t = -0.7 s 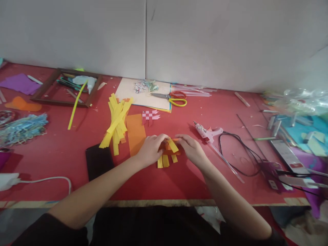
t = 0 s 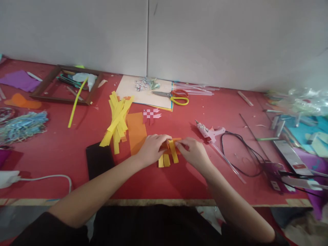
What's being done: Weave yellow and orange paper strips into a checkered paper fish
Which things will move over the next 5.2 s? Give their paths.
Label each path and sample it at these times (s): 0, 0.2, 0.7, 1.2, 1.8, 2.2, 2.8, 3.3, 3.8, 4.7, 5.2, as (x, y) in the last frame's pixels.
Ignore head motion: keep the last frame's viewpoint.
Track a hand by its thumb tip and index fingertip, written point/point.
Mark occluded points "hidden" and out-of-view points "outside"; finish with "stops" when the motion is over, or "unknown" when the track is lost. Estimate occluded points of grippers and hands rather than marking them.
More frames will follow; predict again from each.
left hand: (164, 148)/(171, 141) (164, 148)/(170, 139) (164, 148)/(168, 142) (165, 150)/(170, 142) (165, 155)/(168, 140) (165, 153)/(168, 141) (164, 150)/(167, 140) (164, 150)/(171, 147) (163, 148)/(168, 144) (163, 149)/(168, 147) (161, 150)/(171, 145)
right hand: (178, 143)/(175, 145) (178, 144)/(170, 137) (173, 151)/(169, 137) (173, 153)/(168, 135) (173, 153)/(171, 131) (173, 151)/(170, 133) (170, 153)/(168, 139) (173, 166)/(165, 163) (170, 164)/(166, 167) (175, 160)/(171, 157) (177, 167)/(171, 161)

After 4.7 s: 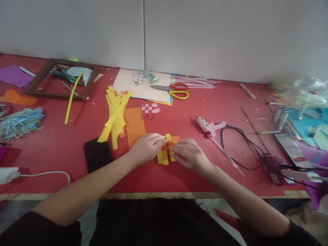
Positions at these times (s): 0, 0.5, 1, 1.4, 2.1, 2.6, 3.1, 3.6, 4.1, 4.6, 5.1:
right hand: (174, 154)/(170, 151) (176, 161)/(170, 156) (178, 157)/(169, 155) (176, 158)/(168, 156) (176, 162)/(168, 160) (176, 153)/(171, 151) (175, 145)/(170, 139) (173, 143)/(176, 142) (174, 145)/(175, 144) (179, 141)/(178, 140) (175, 140)/(173, 140)

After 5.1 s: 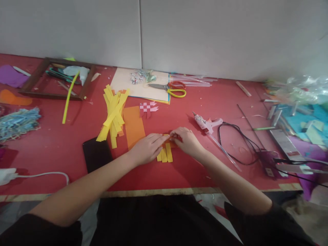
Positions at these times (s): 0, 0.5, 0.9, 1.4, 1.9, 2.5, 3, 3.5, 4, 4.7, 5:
yellow and orange woven paper fish: (165, 145) (165, 145) (165, 145) (166, 145) (166, 145) (162, 144) (160, 139) (160, 139) (161, 139) (162, 145) (162, 138)
left hand: (162, 146)/(169, 137) (161, 142)/(168, 136) (158, 138)/(160, 133) (161, 139)/(162, 134) (168, 138)/(168, 133) (165, 139)/(165, 129) (164, 137)/(162, 127) (163, 136)/(162, 127) (164, 137)/(161, 127) (167, 142)/(165, 131) (160, 125)/(159, 125)
right hand: (174, 138)/(171, 138) (175, 138)/(171, 137) (174, 138)/(169, 135) (176, 138)/(168, 134) (172, 138)/(168, 133) (170, 137)/(168, 132) (167, 137)/(167, 126) (168, 136)/(168, 128) (170, 135)/(171, 127) (167, 137)/(169, 136) (170, 132)/(172, 131)

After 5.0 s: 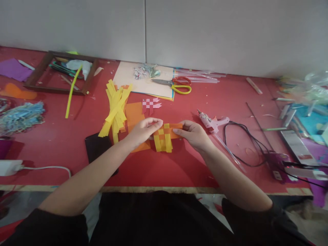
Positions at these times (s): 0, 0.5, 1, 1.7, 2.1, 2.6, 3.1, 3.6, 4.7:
left hand: (163, 123)/(162, 123) (166, 128)/(163, 126) (164, 128)/(163, 129) (164, 133)/(164, 128) (164, 125)/(166, 125) (168, 125)/(164, 125) (165, 128)/(165, 125) (162, 122)/(163, 119) unknown
right hand: (173, 130)/(175, 129) (175, 128)/(176, 124) (171, 127)/(173, 125) (174, 124)/(176, 122) (171, 127)/(173, 125) (168, 127)/(169, 126) (170, 126)/(170, 123) (174, 128)/(175, 121) (173, 134)/(173, 127)

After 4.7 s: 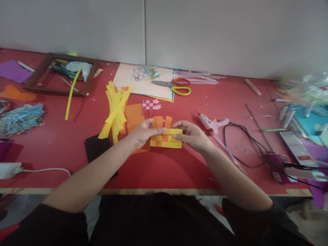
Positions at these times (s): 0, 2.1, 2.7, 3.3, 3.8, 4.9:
yellow and orange woven paper fish: (164, 135) (163, 136) (163, 131) (162, 124) stops
right hand: (172, 136)/(173, 128) (170, 136)/(172, 133) (169, 137)/(172, 125) (171, 126)/(174, 118) (172, 127)/(175, 119) (175, 124)/(174, 127)

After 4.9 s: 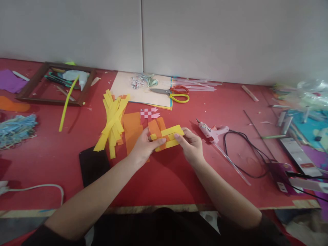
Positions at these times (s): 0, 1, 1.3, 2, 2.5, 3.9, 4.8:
yellow and orange woven paper fish: (163, 135) (153, 125) (150, 125) (151, 125) (151, 125) (152, 127) (154, 127)
scissors with red and yellow handles: (170, 93) (177, 89) (191, 121) (182, 139) (180, 141) (183, 141) (184, 140)
left hand: (167, 138)/(160, 127) (153, 127)/(142, 128) (152, 126)/(137, 129) (154, 126)/(144, 126) (153, 127)/(142, 129) (155, 130)/(144, 129) (156, 131)/(149, 125)
right hand: (175, 135)/(174, 138) (182, 95)/(190, 91) (188, 130)/(196, 129) (178, 147)/(188, 142) (176, 148)/(187, 145) (179, 146)/(189, 141) (179, 145)/(190, 140)

